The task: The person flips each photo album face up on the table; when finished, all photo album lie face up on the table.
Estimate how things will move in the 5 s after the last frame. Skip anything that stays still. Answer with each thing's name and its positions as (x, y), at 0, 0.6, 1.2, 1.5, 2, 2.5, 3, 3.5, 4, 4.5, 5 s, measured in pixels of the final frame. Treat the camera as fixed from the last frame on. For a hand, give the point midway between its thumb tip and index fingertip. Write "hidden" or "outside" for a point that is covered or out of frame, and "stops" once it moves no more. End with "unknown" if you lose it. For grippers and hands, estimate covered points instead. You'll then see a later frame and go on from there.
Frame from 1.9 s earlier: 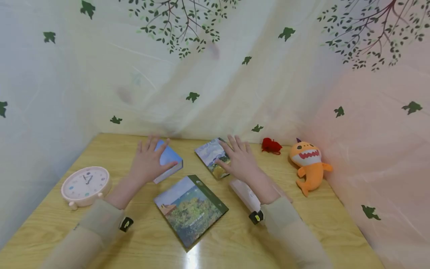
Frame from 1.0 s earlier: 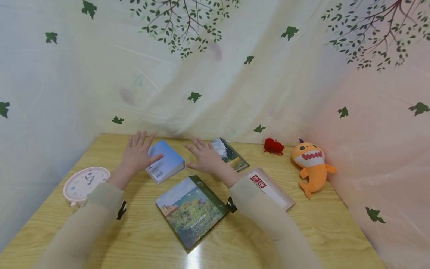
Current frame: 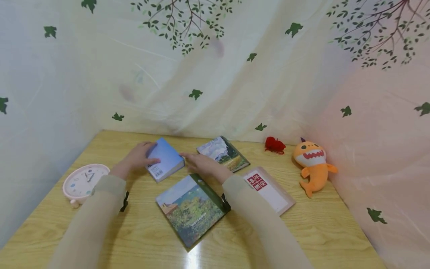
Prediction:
blue Polaroid photo album: (165, 159) (168, 162) (169, 159) (170, 156) (173, 152) (177, 147) (173, 148) (168, 154) (169, 159) (170, 163) (169, 164)
left hand: (159, 151) (166, 154) (167, 147) (167, 141) (166, 135) (168, 129) (163, 133) (159, 142) (159, 146) (157, 151) (157, 154)
right hand: (183, 161) (184, 162) (187, 158) (187, 155) (187, 151) (187, 150) (180, 153) (180, 158) (181, 166) (188, 171) (187, 170)

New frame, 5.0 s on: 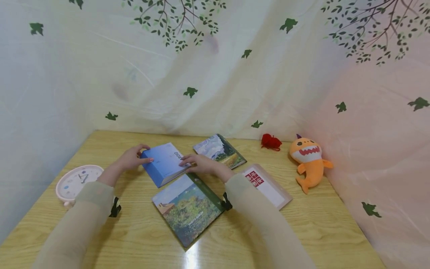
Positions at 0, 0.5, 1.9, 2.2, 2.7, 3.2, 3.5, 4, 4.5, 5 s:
wheat field painting photo album: (220, 153) (220, 153) (220, 153) (220, 155) (220, 155) (219, 153) (220, 152) (218, 149) (212, 147) (208, 146)
left hand: (152, 154) (159, 148) (208, 160) (209, 162) (208, 165) (209, 164) (210, 160) (211, 153) (208, 143) (205, 139)
right hand: (183, 169) (191, 162) (241, 157) (241, 157) (240, 156) (239, 153) (239, 151) (234, 147) (223, 146) (217, 147)

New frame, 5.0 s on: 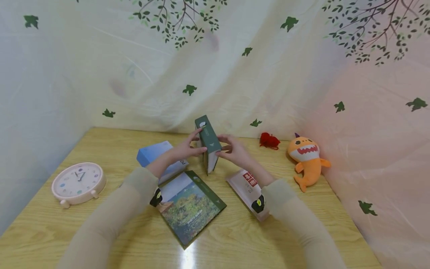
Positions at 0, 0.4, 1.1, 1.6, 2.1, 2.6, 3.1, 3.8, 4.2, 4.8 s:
wheat field painting photo album: (209, 144) (208, 144) (204, 146) (203, 148) (206, 151) (210, 154) (216, 153) stops
left hand: (204, 137) (203, 137) (200, 140) (198, 143) (199, 151) (202, 158) (204, 161) (201, 161) (199, 161) (200, 156)
right hand: (216, 145) (213, 148) (210, 150) (210, 155) (215, 159) (217, 163) (224, 163) (226, 164) (228, 161) (229, 161)

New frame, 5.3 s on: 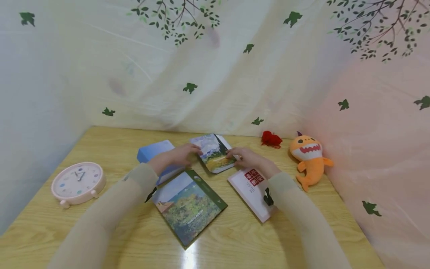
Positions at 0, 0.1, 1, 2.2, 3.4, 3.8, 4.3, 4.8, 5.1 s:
green garden painting photo album: (189, 206) (189, 206) (189, 206) (189, 206) (190, 207) (192, 207) (197, 204) (201, 198) (204, 193)
left hand: (197, 159) (197, 159) (199, 160) (189, 180) (190, 179) (192, 177) (193, 171) (191, 164) (192, 162)
right hand: (230, 161) (231, 160) (231, 159) (216, 202) (216, 203) (218, 202) (220, 201) (221, 193) (222, 190)

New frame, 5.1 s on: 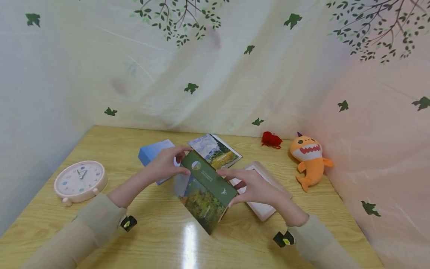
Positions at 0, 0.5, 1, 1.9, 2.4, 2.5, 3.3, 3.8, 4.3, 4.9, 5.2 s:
green garden painting photo album: (205, 192) (208, 185) (203, 185) (193, 194) (198, 201) (199, 203) (196, 214) (197, 215) stops
left hand: (193, 161) (194, 159) (189, 162) (179, 168) (180, 178) (180, 182) (179, 199) (179, 198) (206, 181) (234, 180) (238, 178)
right hand: (223, 189) (221, 189) (215, 195) (206, 210) (209, 212) (212, 213) (215, 217) (217, 213) (242, 187) (269, 181) (273, 181)

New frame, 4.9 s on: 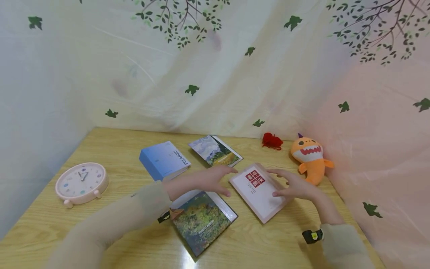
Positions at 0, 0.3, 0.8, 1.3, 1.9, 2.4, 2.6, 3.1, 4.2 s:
left hand: (235, 182) (239, 180) (240, 178) (240, 179) (240, 178) (240, 173) (241, 171) (243, 166) (240, 165)
right hand: (270, 182) (273, 183) (272, 181) (271, 179) (270, 175) (267, 171) (265, 170) (264, 165) (259, 171)

